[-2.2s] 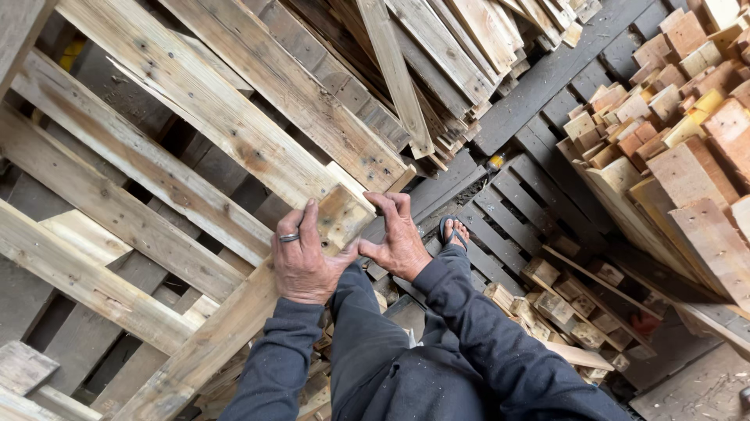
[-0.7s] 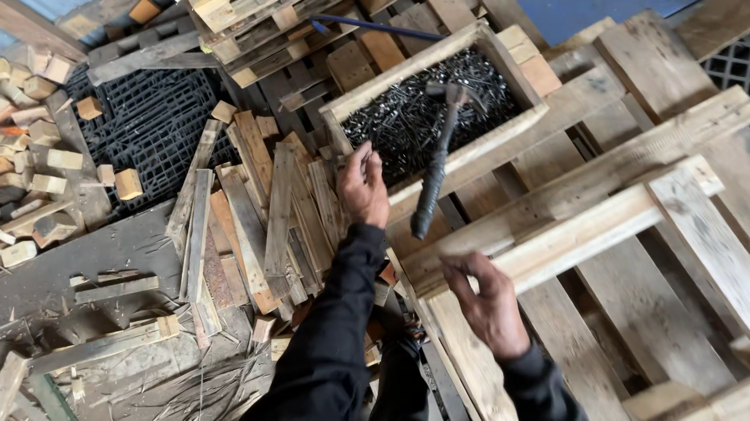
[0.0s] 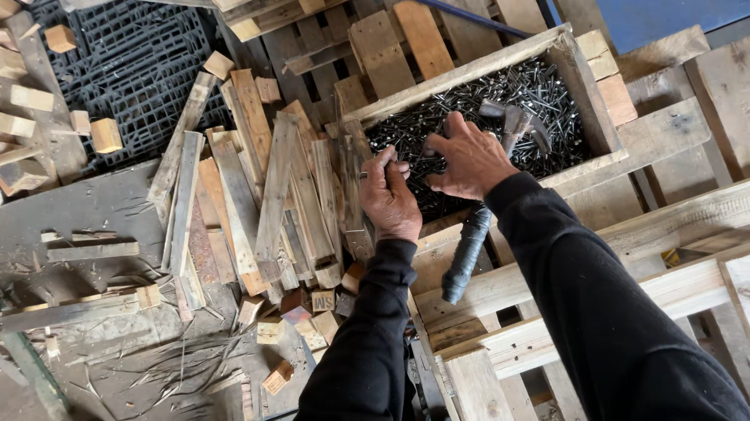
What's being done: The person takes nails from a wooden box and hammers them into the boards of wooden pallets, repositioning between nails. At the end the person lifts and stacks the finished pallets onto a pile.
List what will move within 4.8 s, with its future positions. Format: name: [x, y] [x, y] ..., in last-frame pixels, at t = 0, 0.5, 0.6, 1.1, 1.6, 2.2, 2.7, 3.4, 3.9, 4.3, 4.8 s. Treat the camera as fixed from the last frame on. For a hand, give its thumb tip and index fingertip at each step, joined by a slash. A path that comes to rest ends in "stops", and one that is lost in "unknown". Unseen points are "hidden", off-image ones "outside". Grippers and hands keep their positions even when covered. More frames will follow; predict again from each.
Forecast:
handful of nails: [393, 164] [395, 163] [396, 163] [408, 160] [420, 158] [427, 152] [408, 138] [426, 147] [427, 144] [424, 146] [430, 196]
left hand: [391, 161]/[393, 148] [391, 162]/[392, 148] [392, 160]/[394, 146] [420, 122]/[426, 110] [395, 135]/[413, 135] [381, 124]/[407, 128] [373, 101]/[393, 96] [384, 112]/[406, 119] [386, 109]/[406, 95] [393, 123]/[426, 127] [426, 172]/[432, 165]
right hand: [426, 187]/[424, 149] [429, 180]/[431, 151] [438, 177]/[436, 154] [453, 154]/[452, 149] [454, 140]/[448, 122] [447, 144]/[448, 147] [449, 144]/[448, 151] [447, 141]/[443, 137] [443, 153]/[447, 150] [439, 152]/[438, 144] [479, 234]/[471, 237]

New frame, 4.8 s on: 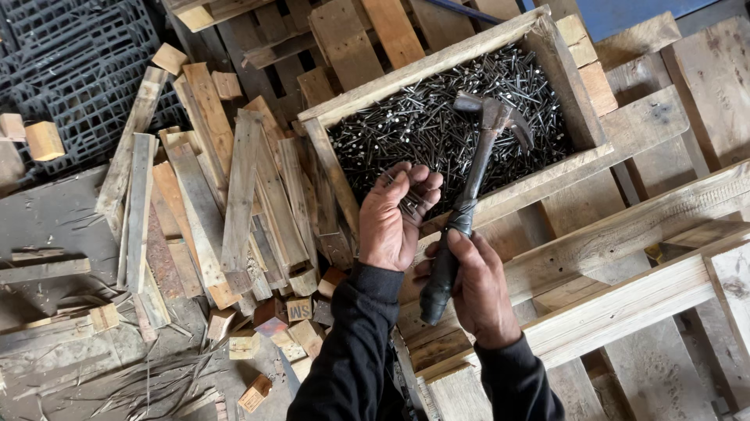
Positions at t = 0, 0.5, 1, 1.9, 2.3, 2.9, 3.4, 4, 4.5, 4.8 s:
claw hammer with black grip: [469, 199] [479, 221] [543, 386] outside outside outside outside outside outside outside
handful of nails: [405, 199] [403, 196] [524, 296] outside outside outside outside outside outside outside
left hand: [400, 173]/[406, 165] [402, 173]/[405, 172] [524, 270]/[529, 276] outside outside outside outside outside outside outside
right hand: [459, 239]/[451, 241] [459, 272]/[460, 266] outside/[503, 402] outside outside outside outside outside outside outside

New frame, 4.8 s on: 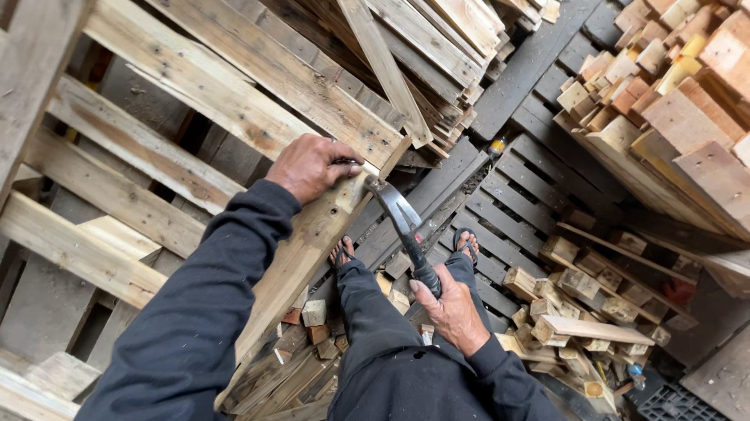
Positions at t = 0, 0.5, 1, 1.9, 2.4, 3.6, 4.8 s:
claw hammer with black grip: [412, 246] [431, 227] outside outside [733, 262] [420, 130] [199, 333]
handful of nails: [347, 161] [314, 173] [323, 172] [323, 174] [319, 179] [262, 398] [237, 368]
long wooden plank with grey stain: [267, 304] [267, 304] [267, 304] [267, 304] [267, 304] [267, 304] [281, 266]
left hand: [359, 171]/[360, 162] [323, 166]/[324, 167] [326, 169]/[326, 163] [327, 170]/[328, 172] [327, 169]/[327, 177] [251, 387]/[264, 379] [218, 371]/[233, 362]
right hand: [415, 286]/[423, 286] [425, 261]/[434, 267] outside/[532, 319] outside/[708, 310] [614, 275]/[558, 262] [450, 164]/[479, 144] [193, 332]/[235, 329]

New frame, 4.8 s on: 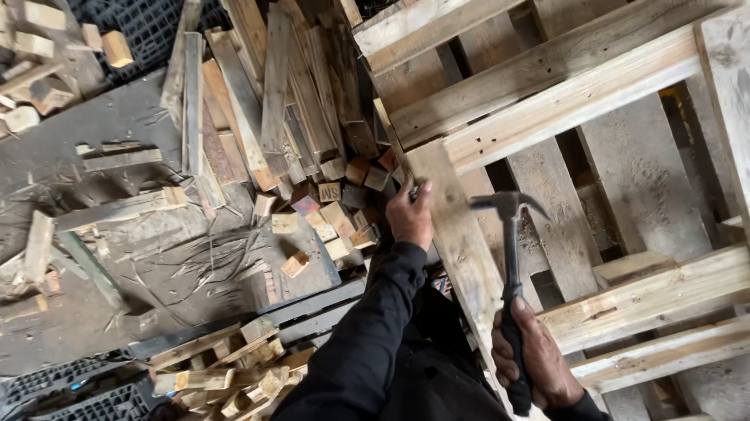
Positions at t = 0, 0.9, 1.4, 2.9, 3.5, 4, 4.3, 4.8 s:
claw hammer with black grip: [512, 281] [514, 208] [555, 269] [501, 251] [479, 247] [481, 249] [483, 249] [475, 251]
handful of nails: [414, 191] [417, 193] [418, 195] [429, 138] [413, 190] [413, 194] [416, 190] [416, 187]
left hand: [429, 183]/[416, 178] [446, 214]/[428, 199] [437, 198]/[423, 176] [443, 149]/[437, 139] [413, 169]/[414, 169] [413, 175]/[408, 175] [414, 169]/[413, 173] [422, 163]/[427, 163]
right hand: [524, 297]/[499, 322] [523, 246]/[520, 246] [563, 295]/[543, 320] [495, 284]/[504, 287] [477, 279]/[481, 284] [479, 282]/[483, 287] [480, 280]/[486, 286] [475, 288]/[480, 293]

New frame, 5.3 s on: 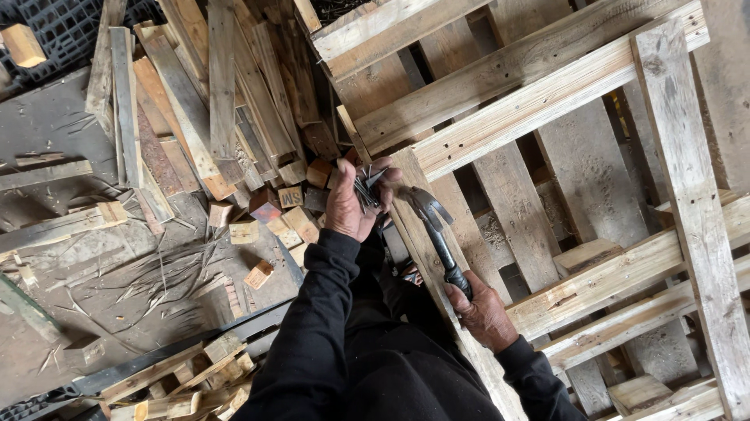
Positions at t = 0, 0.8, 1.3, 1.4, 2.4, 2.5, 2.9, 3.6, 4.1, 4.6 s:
claw hammer with black grip: [444, 253] [444, 248] [446, 252] [446, 251] [467, 232] [480, 243] [462, 246] [466, 246] outside outside
handful of nails: [367, 187] [374, 159] [391, 167] [395, 167] [400, 167] [399, 167] [372, 154] hidden hidden hidden
left hand: [351, 168]/[382, 163] [390, 151]/[390, 155] [407, 158]/[404, 152] [410, 160]/[407, 153] [413, 160]/[411, 154] [411, 160]/[410, 155] [381, 144]/[385, 142] [382, 170]/[388, 173] [373, 160]/[381, 165] [370, 162]/[377, 167]
right hand: [448, 289]/[450, 292] [447, 284]/[450, 289] [450, 287]/[452, 293] [451, 288]/[453, 294] [467, 267]/[466, 272] [475, 281]/[469, 280] [459, 281]/[460, 285] [461, 278]/[466, 283] [578, 308]/[551, 279] [603, 286]/[571, 252]

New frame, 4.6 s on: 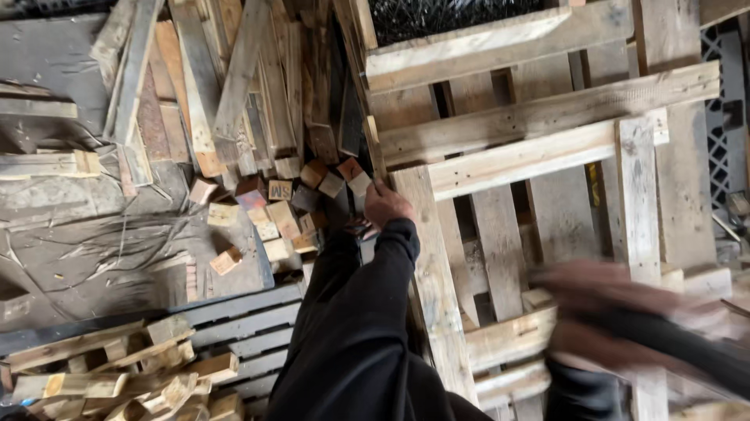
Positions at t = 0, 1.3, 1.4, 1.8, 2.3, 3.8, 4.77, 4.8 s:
claw hammer with black grip: [703, 351] [441, 299] [417, 340] [444, 338] [466, 415] outside [402, 409] [398, 406]
left hand: [376, 174]/[379, 180] [357, 181]/[361, 196] [352, 167]/[357, 171] [446, 237]/[447, 232] [452, 243]/[451, 238] [438, 247]/[452, 239] [469, 268]/[460, 263] [468, 270]/[458, 266]
right hand: [566, 318]/[543, 286] [432, 326]/[430, 332] [406, 361]/[403, 371] [426, 374]/[425, 380] outside outside [369, 418]/outside [364, 419]/outside

